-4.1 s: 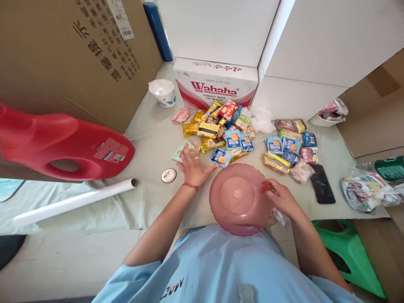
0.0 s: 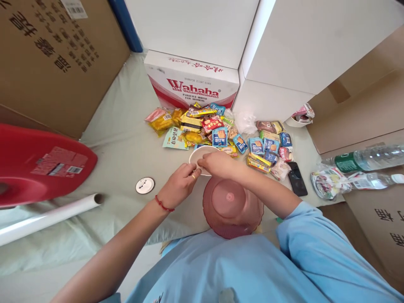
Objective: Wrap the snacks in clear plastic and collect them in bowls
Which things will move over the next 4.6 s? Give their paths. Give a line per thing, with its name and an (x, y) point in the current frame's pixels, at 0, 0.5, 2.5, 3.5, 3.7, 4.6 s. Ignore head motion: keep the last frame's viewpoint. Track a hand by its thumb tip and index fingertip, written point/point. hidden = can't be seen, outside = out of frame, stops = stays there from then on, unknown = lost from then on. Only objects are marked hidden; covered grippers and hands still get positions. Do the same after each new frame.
pink plastic bowl: (232, 205) (232, 205) (226, 195) (234, 189) (231, 186) (230, 186)
white paper bowl: (203, 159) (192, 153) hidden hidden hidden hidden
clear plastic sheet: hidden hidden hidden (292, 221) (276, 200) (194, 195)
left hand: (197, 174)/(202, 174) (186, 174)/(191, 172) (206, 190)/(200, 187) (212, 188)/(214, 184) (212, 188)/(203, 177) (196, 193)/(197, 191)

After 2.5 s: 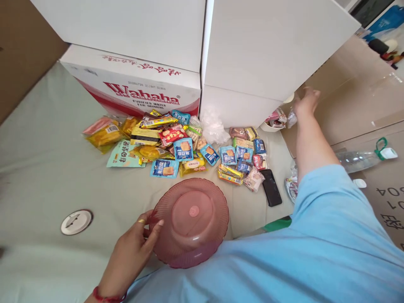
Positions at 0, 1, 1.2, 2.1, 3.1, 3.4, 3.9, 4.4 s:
pink plastic bowl: (191, 221) (200, 213) (194, 211) stops
clear plastic sheet: hidden (257, 256) (235, 235) (138, 235) (142, 190) (130, 188) (111, 194) (121, 210)
pale pink snack packet: (254, 179) (254, 179) (254, 179) (253, 179) (179, 224) (172, 234) stops
yellow snack bars: (230, 174) (230, 174) (230, 174) (230, 174) (230, 174) (230, 174) (242, 173) (197, 190)
left hand: (162, 221)/(158, 214) (170, 218)/(174, 210) (167, 219)/(159, 203) (144, 230)/(148, 225) (145, 191)/(130, 182) (133, 185)/(125, 186) (113, 190)/(103, 196) (121, 206)/(112, 211)
right hand: (296, 92)/(294, 87) (249, 229)/(241, 222) (247, 210)/(243, 200) (257, 178)/(255, 185) (193, 217)/(192, 204) (238, 177)/(239, 169) (240, 182)/(244, 167) (203, 195)/(203, 179)

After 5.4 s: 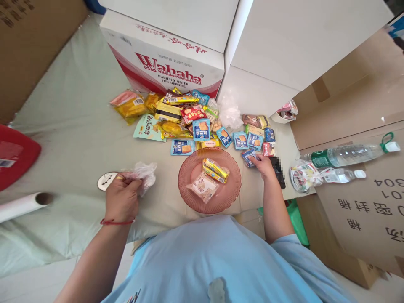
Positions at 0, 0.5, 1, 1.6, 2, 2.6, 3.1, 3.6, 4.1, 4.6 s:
clear plastic sheet: (144, 175) (149, 174) (158, 176) (162, 177) stops
dark blue snack packet: (250, 157) (204, 167) (190, 172) stops
light blue biscuit packet: (241, 141) (241, 141) (241, 141) (235, 142) (242, 140) (195, 191) stops
light blue biscuit packet: (255, 141) (255, 141) (255, 141) (255, 141) (255, 141) (255, 141) (249, 142) (246, 147) (200, 165) (198, 166)
left hand: (145, 178)/(135, 175) (147, 177)/(140, 173) (146, 180)/(147, 177) (148, 181)/(151, 177) stops
right hand: (248, 156)/(250, 158) (202, 173)/(198, 162) (215, 143)/(214, 138) (237, 141)/(241, 148) (247, 138)/(248, 138) (199, 190)/(197, 184) (252, 141)/(255, 137) (246, 141)/(248, 142) (203, 159)/(205, 162) (222, 139)/(221, 135)

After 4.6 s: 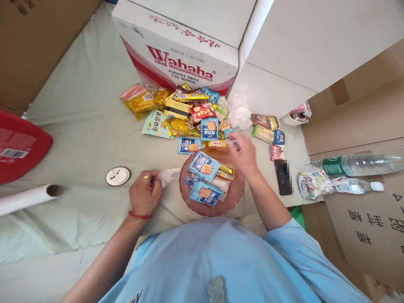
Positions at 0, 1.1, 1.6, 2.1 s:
green and cream cracker packet: (263, 134) (259, 139) (241, 168) (218, 203)
right hand: (231, 140)/(230, 135) (257, 135)/(258, 136) unknown

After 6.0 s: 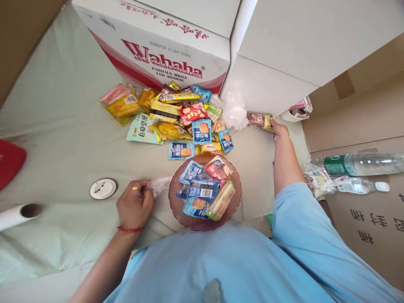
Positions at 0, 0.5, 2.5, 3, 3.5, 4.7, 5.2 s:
pink plastic bowl: (205, 192) (205, 192) (205, 192) (205, 192) (205, 192) (269, 136) (267, 134)
clear plastic sheet: (159, 185) (161, 184) (161, 184) (163, 186) (163, 187) hidden (196, 183)
green and cream cracker packet: (221, 200) (221, 200) (221, 200) (221, 200) (221, 200) (274, 144) (272, 144)
yellow and brown snack packet: (268, 122) (288, 130) (196, 208) (196, 208) (196, 208) (259, 130) (257, 127)
brown snack packet: (256, 120) (256, 120) (266, 125) (189, 180) (186, 184) hidden hidden
right hand: (269, 118)/(270, 122) (288, 132)/(288, 134) (270, 117)/(272, 125) (185, 180)/(184, 170) (187, 177)/(190, 168) (262, 153)/(263, 154) (205, 187)/(204, 186)

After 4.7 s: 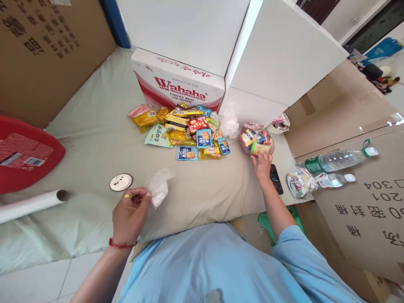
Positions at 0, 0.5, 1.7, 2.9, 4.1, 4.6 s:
clear plastic sheet: hidden (199, 177) (198, 183) (208, 181) (203, 181) (189, 188)
right hand: (252, 156)/(254, 157) (206, 179)/(205, 180) (214, 171)/(215, 173) (237, 178)/(238, 179) (225, 182)/(229, 182) (215, 198)/(220, 205)

